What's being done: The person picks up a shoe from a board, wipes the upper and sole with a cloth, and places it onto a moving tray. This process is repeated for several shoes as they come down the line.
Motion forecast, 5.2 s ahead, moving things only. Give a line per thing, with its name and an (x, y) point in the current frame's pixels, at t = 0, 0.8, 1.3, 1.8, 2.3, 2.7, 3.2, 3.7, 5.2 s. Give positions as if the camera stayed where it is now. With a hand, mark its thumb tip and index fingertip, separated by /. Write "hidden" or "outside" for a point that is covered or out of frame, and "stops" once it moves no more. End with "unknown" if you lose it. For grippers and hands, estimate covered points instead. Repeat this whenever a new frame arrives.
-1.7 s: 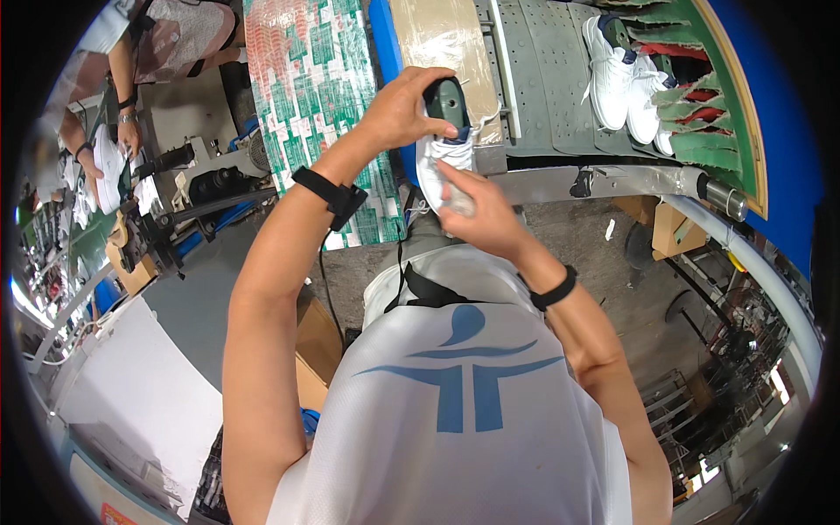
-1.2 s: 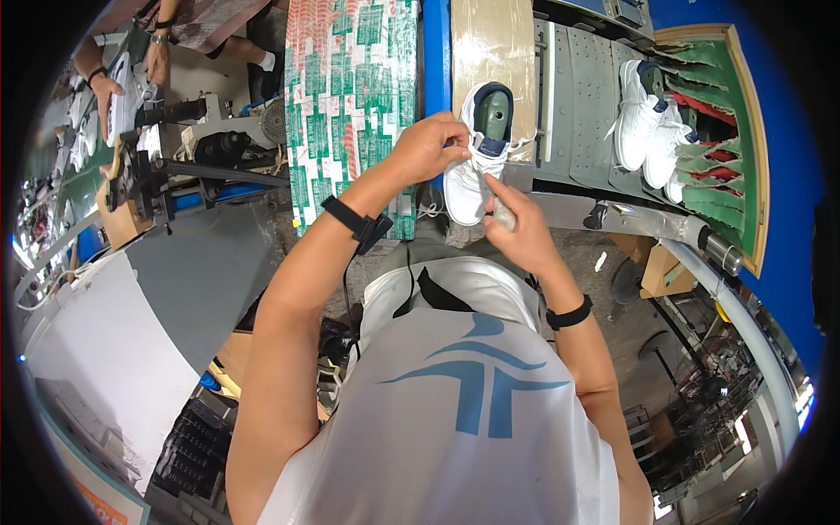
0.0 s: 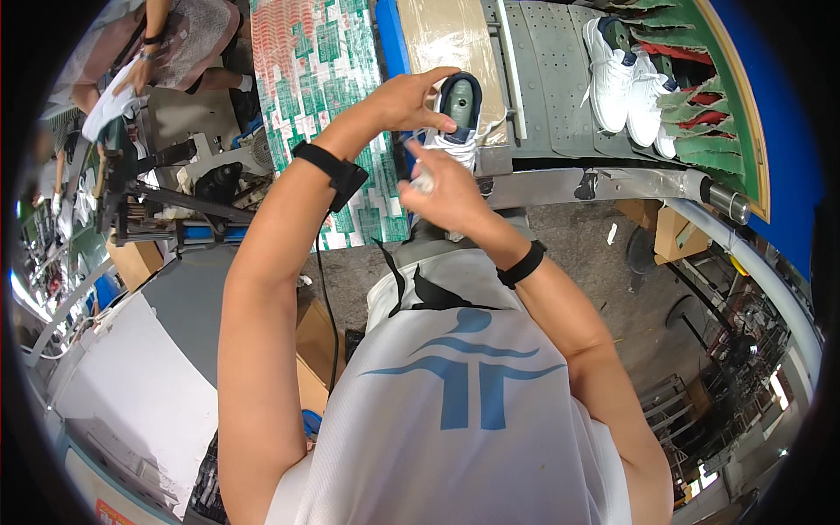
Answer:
white sneaker with navy collar: (453, 135) (454, 149) (454, 149) (454, 149) (452, 151) (453, 152) (454, 154) (457, 152) (335, 97)
lace hook tool with white cloth-wrapped handle: (423, 181) (499, 252) (511, 215) (462, 214) (472, 253) (477, 219) (475, 260) (441, 218) (562, 234)
left hand: (455, 132)/(457, 71) (469, 137)/(478, 77) (463, 137)/(469, 73) (461, 140)/(475, 75) (463, 138)/(474, 75) (462, 137)/(475, 75) (462, 141)/(476, 79) (463, 139)/(476, 78) (595, 95)/(560, 55)
right hand: (402, 199)/(411, 154) (485, 251)/(500, 193) (501, 217)/(515, 169) (446, 215)/(463, 160) (449, 254)/(467, 200) (463, 220)/(481, 172) (462, 260)/(478, 208) (424, 225)/(449, 176) (550, 232)/(568, 203)

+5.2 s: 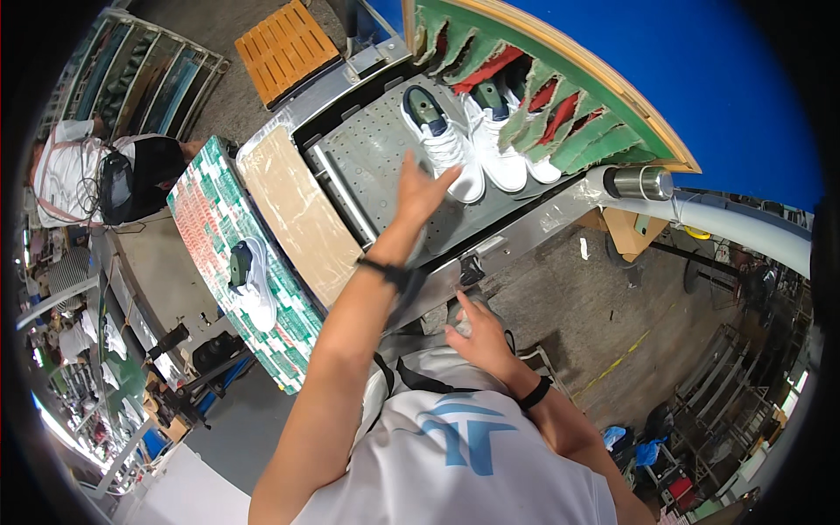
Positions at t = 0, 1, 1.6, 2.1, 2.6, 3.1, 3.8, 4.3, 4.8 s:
white sneaker with navy collar: (444, 144) (328, 299) (327, 299) (317, 312) (316, 319) (327, 301) stops
lace hook tool with white cloth-wrapped handle: (462, 325) (392, 346) (341, 352) (358, 344) (365, 345) (350, 355) (341, 354) (317, 384) (357, 343)
left hand: (446, 170)/(401, 150) (330, 312)/(312, 300) (314, 287)/(303, 268) (308, 300)/(307, 304) (298, 297)/(290, 303) (311, 279)/(299, 258) (326, 280)/(303, 268) (323, 280)/(302, 273) (332, 268)/(299, 252)
right hand: (448, 330)/(460, 293) (379, 354)/(378, 313) (340, 350)/(317, 313) (354, 349)/(331, 309) (360, 351)/(338, 309) (346, 352)/(323, 317) (331, 358)/(320, 316) (313, 385)/(298, 352) (346, 347)/(334, 304)

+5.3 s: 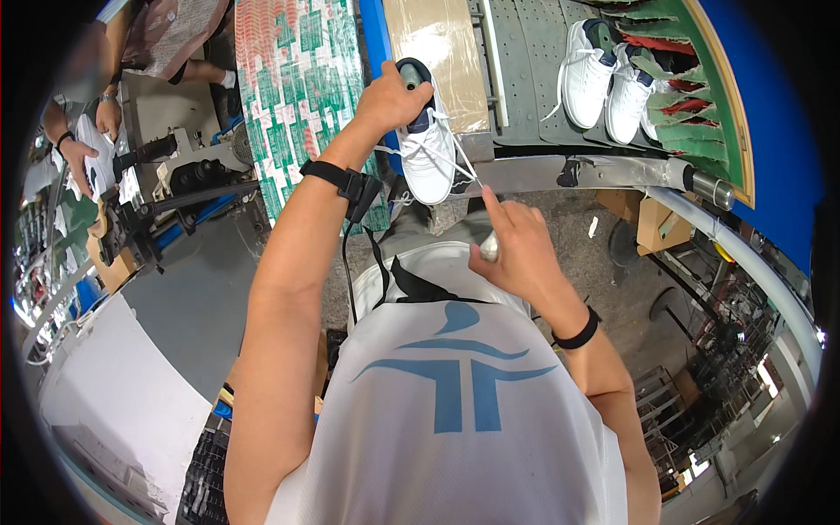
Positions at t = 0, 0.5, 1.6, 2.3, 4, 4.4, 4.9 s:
white sneaker with navy collar: (424, 134) (423, 137) (423, 131) (420, 140) (352, 53) stops
white sneaker with navy collar: (587, 75) (587, 75) (587, 75) (587, 75) (587, 75) (573, 66) (444, 99)
lace hook tool with white cloth-wrapped handle: (490, 245) (449, 188) (412, 192) (445, 222) (523, 225) (547, 229) (506, 218)
left hand: (428, 89)/(388, 71) (428, 88)/(387, 70) (434, 88)/(390, 74) (432, 93)/(390, 77) (542, 94)/(517, 65) (565, 64)/(554, 58) (445, 113)/(388, 62)
right hand: (471, 245)/(484, 186) (431, 194)/(445, 141) (398, 200)/(411, 146) (429, 227)/(437, 171) (510, 225)/(534, 185) (536, 226)/(559, 196) (491, 219)/(509, 180)

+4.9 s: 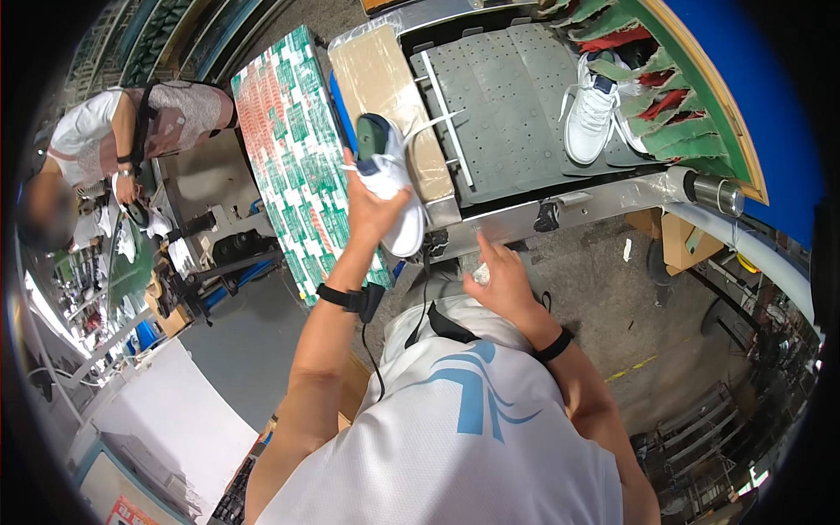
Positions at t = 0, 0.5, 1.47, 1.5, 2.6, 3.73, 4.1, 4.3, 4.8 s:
white sneaker with navy collar: (390, 181) (389, 205) (381, 204) (383, 203) (383, 208) (386, 211) stops
lace hook tool with white cloth-wrapped handle: (482, 273) (452, 256) (382, 254) (376, 264) (418, 283) (419, 265) (407, 269) (418, 271) (428, 253)
left hand: (406, 187)/(350, 150) (364, 190)/(344, 163) (397, 188)/(395, 133) (398, 188)/(396, 133) (399, 184)/(392, 129) (401, 193)/(395, 129) (401, 193)/(397, 132) stops
right hand: (467, 276)/(482, 235) (437, 260)/(451, 216) (362, 260)/(379, 215) (357, 274)/(370, 230) (413, 285)/(414, 235) (413, 265)/(417, 217) (405, 266)/(408, 218) (413, 272)/(417, 224) (409, 258)/(422, 214)

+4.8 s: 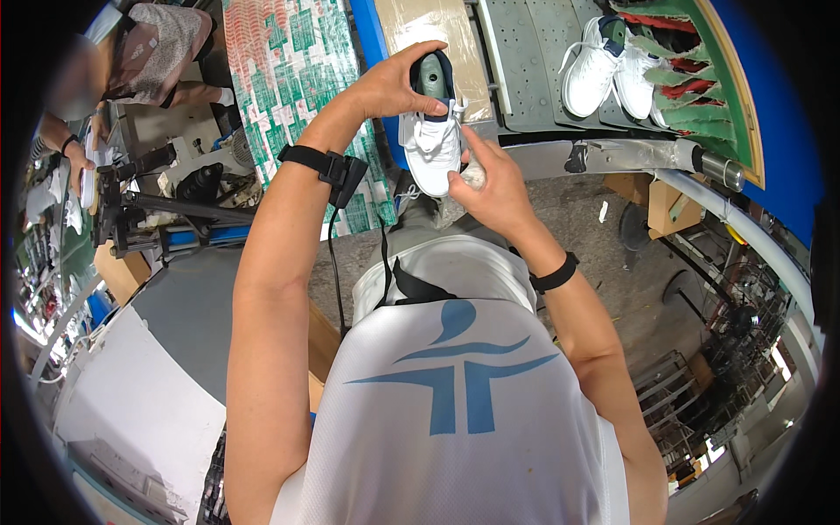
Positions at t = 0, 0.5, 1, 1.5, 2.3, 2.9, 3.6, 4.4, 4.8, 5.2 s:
white sneaker with navy collar: (432, 125) (431, 124) (434, 125) (433, 120) (430, 123) (431, 122) (435, 122) (297, 79) stops
white sneaker with navy collar: (592, 70) (592, 70) (592, 70) (592, 70) (592, 70) (592, 70) (592, 70) (619, 57) (588, 43) (462, 76)
lace hook tool with white cloth-wrapped handle: (472, 175) (460, 223) (472, 221) (418, 194) (461, 194) (460, 195) (515, 179) (562, 203) (574, 193) (524, 172)
left hand: (440, 110)/(444, 47) (439, 110)/(444, 48) (444, 110)/(446, 45) (443, 112)/(445, 47) (441, 110)/(445, 46) (448, 115)/(432, 47) (453, 111)/(402, 69) (580, 91)/(559, 54) (549, 38)/(540, 32) (446, 91)/(371, 44)
right hand: (452, 178)/(466, 132) (451, 220)/(467, 162) (458, 214)/(472, 159) (407, 200)/(415, 145) (439, 204)/(449, 151) (446, 196)/(459, 140) (494, 180)/(511, 145) (550, 199)/(566, 172) (562, 192)/(569, 172) (513, 169)/(514, 148)

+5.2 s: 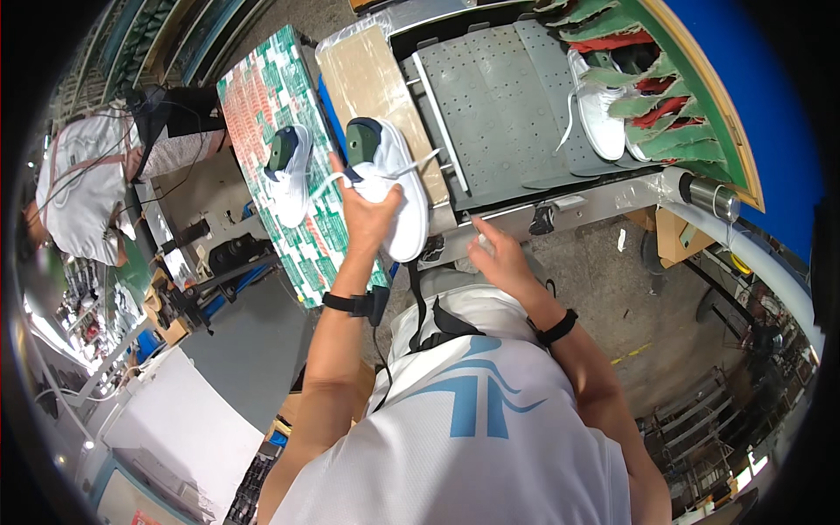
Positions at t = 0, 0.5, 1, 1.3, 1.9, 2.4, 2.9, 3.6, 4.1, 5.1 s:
white sneaker with navy collar: (388, 186) (382, 203) (377, 207) (377, 203) (382, 208) (383, 209) (382, 206) (379, 210) stops
lace hook tool with white cloth-wrapped handle: (483, 244) (444, 249) (386, 260) (382, 248) (406, 253) (396, 267) (381, 260) (397, 272) (404, 263) (409, 275)
left hand: (398, 184)/(328, 152) (403, 211)/(345, 175) (357, 193)/(348, 174) (386, 189)/(374, 134) stops
right hand: (468, 245)/(475, 220) (424, 256)/(434, 219) (381, 262)/(373, 216) (365, 262)/(373, 216) (399, 252)/(400, 205) (388, 273)/(386, 224) (367, 270)/(374, 219) (385, 277)/(384, 231) (382, 271)/(390, 229) (399, 280)/(403, 232)

